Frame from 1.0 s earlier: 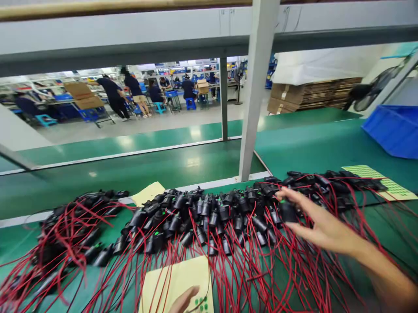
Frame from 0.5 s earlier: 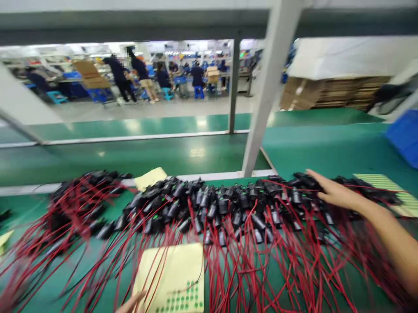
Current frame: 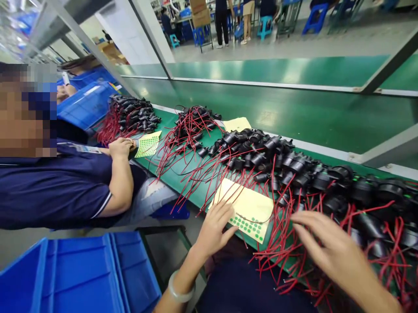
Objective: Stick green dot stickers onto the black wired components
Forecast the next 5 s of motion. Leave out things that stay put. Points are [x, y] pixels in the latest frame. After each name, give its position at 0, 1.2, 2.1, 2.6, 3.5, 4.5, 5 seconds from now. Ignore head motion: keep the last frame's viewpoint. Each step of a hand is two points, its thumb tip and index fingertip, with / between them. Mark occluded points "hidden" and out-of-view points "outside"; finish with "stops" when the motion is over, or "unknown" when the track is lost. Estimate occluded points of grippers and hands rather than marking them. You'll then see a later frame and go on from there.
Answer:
left hand: [236, 227]/[236, 210] [243, 227]/[238, 207] [242, 225]/[237, 206] [242, 225]/[238, 206] [198, 147]/[198, 141] [214, 153]/[211, 149] [198, 137]/[197, 138]
right hand: [285, 228]/[279, 222] [254, 225]/[248, 219] [262, 226]/[249, 224] [260, 221]/[250, 220] [264, 222]/[248, 217] [257, 216]/[252, 220] unknown

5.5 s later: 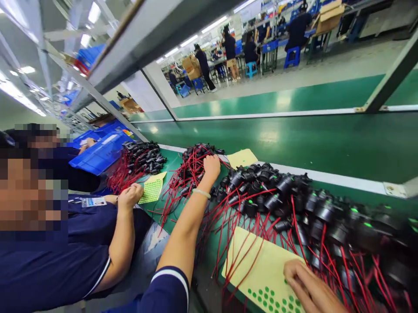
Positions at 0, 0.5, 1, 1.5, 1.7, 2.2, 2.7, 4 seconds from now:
black component with red wires: hidden [216, 165] [199, 199] outside outside outside outside [265, 178]
green dot sticker: hidden [302, 279] [306, 286] hidden hidden hidden hidden hidden
left hand: [221, 161]/[217, 156] [219, 168]/[218, 158] [204, 212]/[199, 192] outside outside outside outside [269, 184]/[263, 173]
right hand: [290, 272]/[290, 286] [305, 273]/[299, 285] [309, 285]/[299, 286] unknown

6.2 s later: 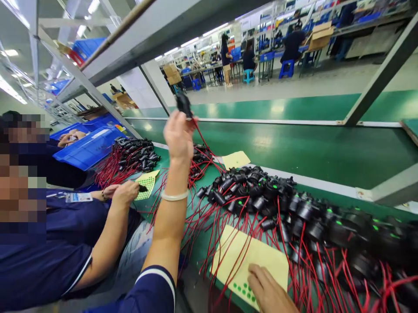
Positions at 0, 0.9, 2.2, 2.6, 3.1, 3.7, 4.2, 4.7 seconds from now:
black component with red wires: [184, 106] [155, 290] [224, 310] [222, 312] outside outside outside outside
left hand: [183, 112]/[186, 112] [147, 312]/[157, 286] outside/[216, 300] outside/[215, 305] outside/[216, 308] outside outside outside
right hand: [263, 285]/[247, 283] [249, 286]/[248, 294] outside outside outside outside outside outside

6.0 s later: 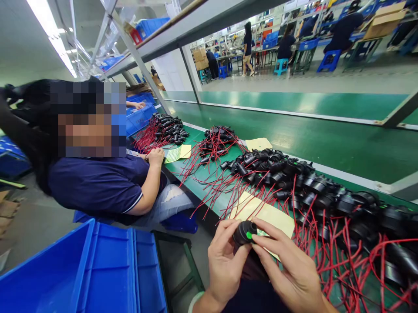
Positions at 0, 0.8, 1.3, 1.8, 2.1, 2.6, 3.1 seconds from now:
black component with red wires: [245, 232] [253, 227] [254, 224] [297, 175] [304, 170] hidden hidden
green dot sticker: [249, 235] [258, 229] [284, 196] [305, 171] hidden hidden hidden
left hand: [248, 242]/[246, 225] [254, 238]/[252, 220] [252, 237]/[251, 217] [298, 184]/[294, 170] [311, 179]/[306, 167] [265, 240]/[265, 220] [260, 244]/[258, 230]
right hand: [260, 248]/[252, 239] [264, 230]/[264, 226] [267, 233]/[259, 225] [309, 229]/[301, 224] [306, 232]/[298, 228] [283, 235]/[278, 232] [262, 233]/[258, 232]

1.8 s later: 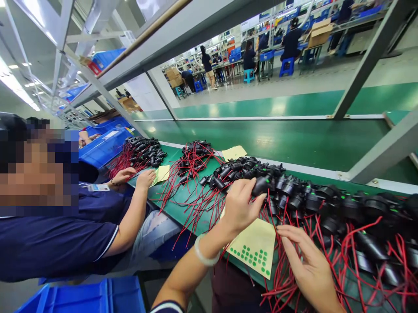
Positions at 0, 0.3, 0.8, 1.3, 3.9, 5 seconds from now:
black component with red wires: [262, 185] [274, 175] hidden hidden hidden hidden
black component with red wires: hidden hidden hidden hidden [236, 187] [252, 237]
left hand: [264, 195]/[259, 181] [281, 182]/[275, 172] [247, 260]/[245, 237] [245, 264]/[243, 248] [240, 187]/[241, 183] [246, 236]/[263, 238]
right hand: [283, 240]/[276, 235] [281, 243]/[274, 241] [264, 249]/[260, 247] [247, 250]/[244, 249] [275, 236]/[279, 243] [285, 245]/[280, 252]

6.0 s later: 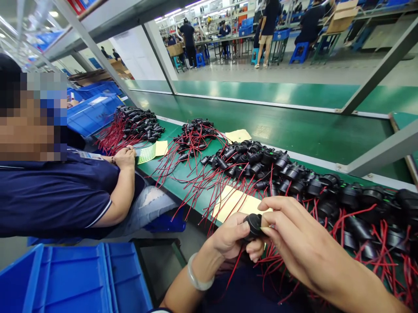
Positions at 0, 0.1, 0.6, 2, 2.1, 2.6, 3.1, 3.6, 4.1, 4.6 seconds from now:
black component with red wires: [253, 226] [253, 226] [253, 229] [252, 228] [252, 229] [249, 228] [250, 230] [251, 233] [246, 237] [247, 233]
green dot sticker: hidden hidden hidden [259, 232] [260, 232] [255, 230] [256, 232] [257, 236] [251, 238] [251, 233]
left hand: [246, 225]/[261, 241] [245, 226]/[261, 242] [246, 229]/[259, 244] [250, 236]/[259, 244] [251, 236]/[258, 244] [249, 234]/[255, 247] [251, 236]/[254, 249] [253, 241]/[255, 253] [240, 238]/[259, 253] [241, 230]/[256, 250]
right hand: [269, 229]/[261, 233] [269, 231]/[261, 237] [265, 233]/[261, 240] [267, 236]/[261, 235] [271, 237]/[264, 236] [268, 237]/[259, 234] [263, 236]/[258, 239] [265, 244]/[258, 242] [268, 250]/[258, 244] [265, 250]/[257, 239]

